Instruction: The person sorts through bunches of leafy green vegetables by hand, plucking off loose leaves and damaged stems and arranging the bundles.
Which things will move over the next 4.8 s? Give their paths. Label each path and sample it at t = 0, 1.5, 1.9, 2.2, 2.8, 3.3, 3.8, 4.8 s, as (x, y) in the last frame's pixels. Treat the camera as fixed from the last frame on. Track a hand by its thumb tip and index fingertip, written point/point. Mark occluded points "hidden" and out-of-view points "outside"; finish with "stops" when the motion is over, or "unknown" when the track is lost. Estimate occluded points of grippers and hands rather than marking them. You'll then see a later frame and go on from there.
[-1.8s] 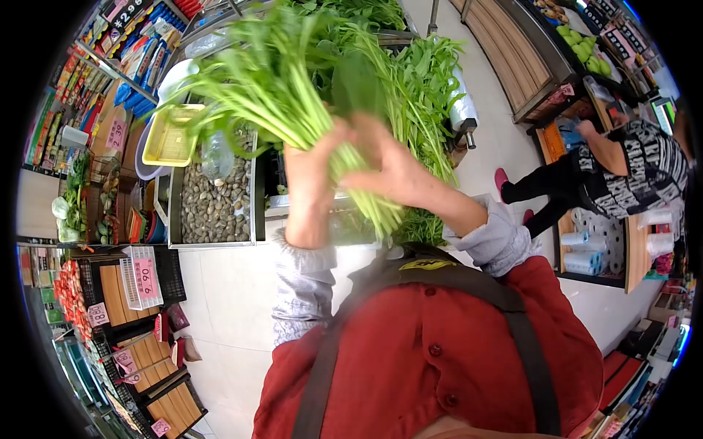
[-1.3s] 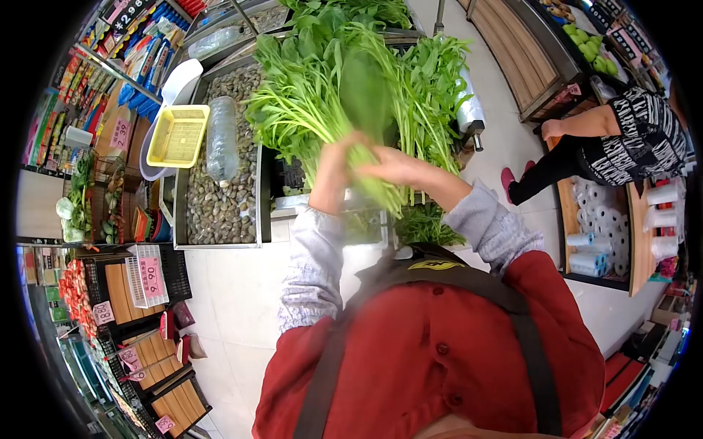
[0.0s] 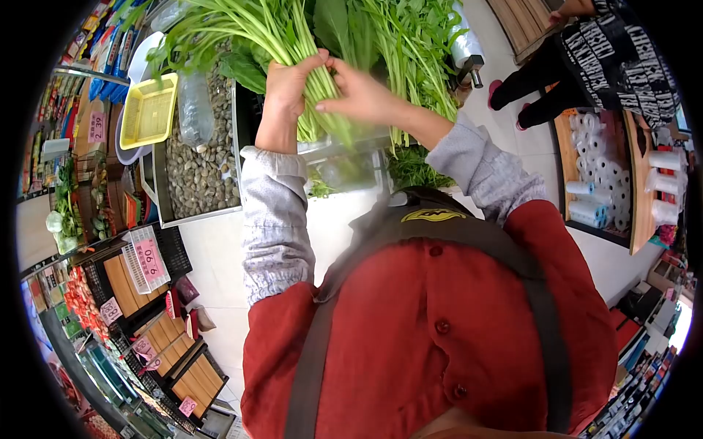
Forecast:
large bunch of water spinach: (280, 42) (211, 11) (273, 24) (277, 22) (283, 20) (300, 25) stops
small bunch of water spinach stalks: hidden hidden hidden hidden hidden (415, 38) (435, 58) (478, 74)
left hand: (324, 56)/(320, 50) outside (303, 1)/(308, 1) (309, 3)/(310, 2) (307, 20)/(306, 22) (317, 43)/(311, 39) (424, 85)/(426, 85) (497, 104)/(502, 105)
right hand: (319, 109)/(326, 64) (273, 26)/outside (323, 31)/outside (332, 24)/outside (339, 29)/(315, 1) (434, 59)/(444, 61) (454, 85)/(454, 87) (505, 133)/(496, 134)

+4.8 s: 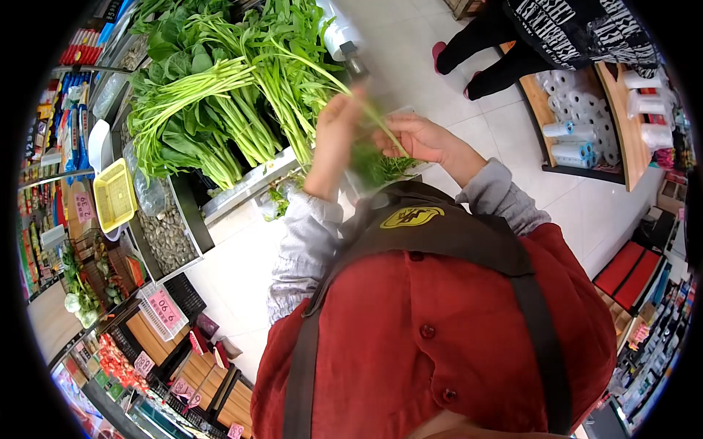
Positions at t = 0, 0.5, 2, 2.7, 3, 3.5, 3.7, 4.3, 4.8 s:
small bunch of water spinach stalks: (327, 75) (327, 79) (344, 82) (253, 73) (274, 72) (282, 81) (286, 79) (288, 87) (287, 92)
left hand: (357, 98)/(366, 95) (353, 100)/(363, 96) (362, 131)/(355, 134) (272, 127)/(273, 128) (276, 115)/(275, 115) (289, 97)/(286, 101) (297, 94)/(297, 99) (304, 104)/(303, 108) (306, 116)/(300, 112)
right hand: (387, 122)/(380, 126) (398, 126)/(387, 124) (364, 120)/(365, 123) (383, 158)/(391, 153) (327, 157)/(333, 153) (296, 123)/(300, 123) (302, 114)/(299, 120) (332, 130)/(336, 136) (307, 115)/(309, 123)

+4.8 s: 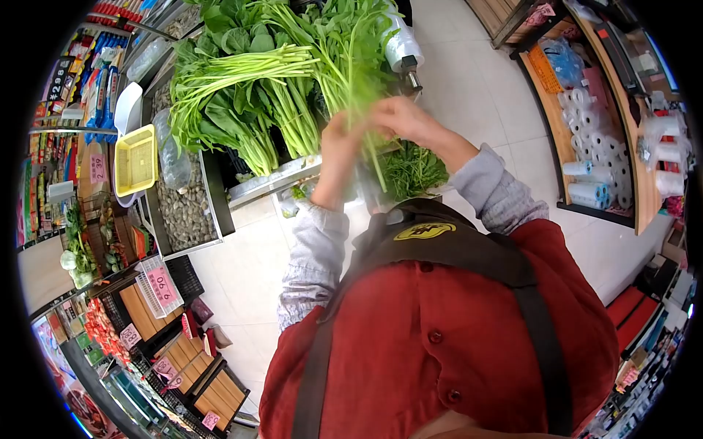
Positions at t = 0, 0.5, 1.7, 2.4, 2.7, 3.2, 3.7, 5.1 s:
small bunch of water spinach stalks: (353, 90) (372, 91) (334, 77) (342, 83) (341, 79) (345, 79) (345, 74) (325, 65)
left hand: (368, 117)/(362, 112) (382, 119)/(378, 113) (360, 97)/(350, 102) (370, 103)/(359, 105) (367, 107)/(359, 102) (370, 114)/(352, 100) (372, 112)/(360, 93) (336, 106)/(332, 108)
right hand: (368, 116)/(368, 125) (399, 127)/(404, 129) (364, 121)/(363, 122) (373, 131)/(378, 141) (398, 174)/(403, 159) (363, 106)/(367, 112) (392, 109)/(393, 115) (350, 131)/(352, 128)

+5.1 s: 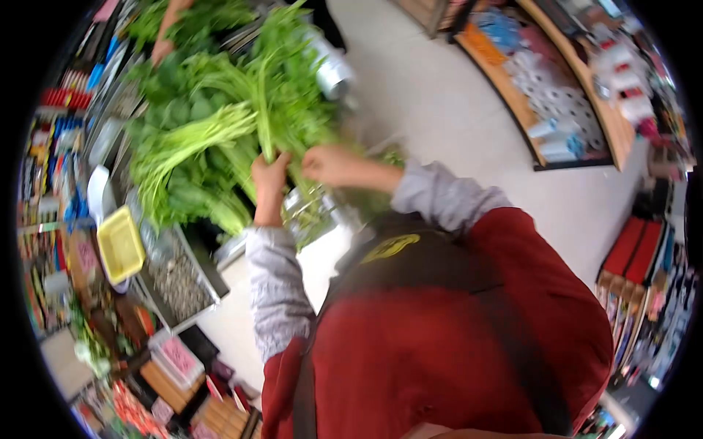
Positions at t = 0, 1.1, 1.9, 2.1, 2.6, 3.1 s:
small bunch of water spinach stalks: (265, 115) (262, 121) (276, 107) (279, 101) (275, 104) (264, 92)
left hand: (286, 152)/(283, 155) (285, 140)/(282, 140) (290, 132)/(283, 136) (301, 125)/(289, 129) (301, 127)/(291, 126) (289, 133)/(271, 119)
right hand: (304, 174)/(306, 170) (313, 170)/(317, 175) (304, 142)/(309, 146) (341, 162)/(346, 163) (342, 135)/(344, 137) (280, 122)/(271, 120)

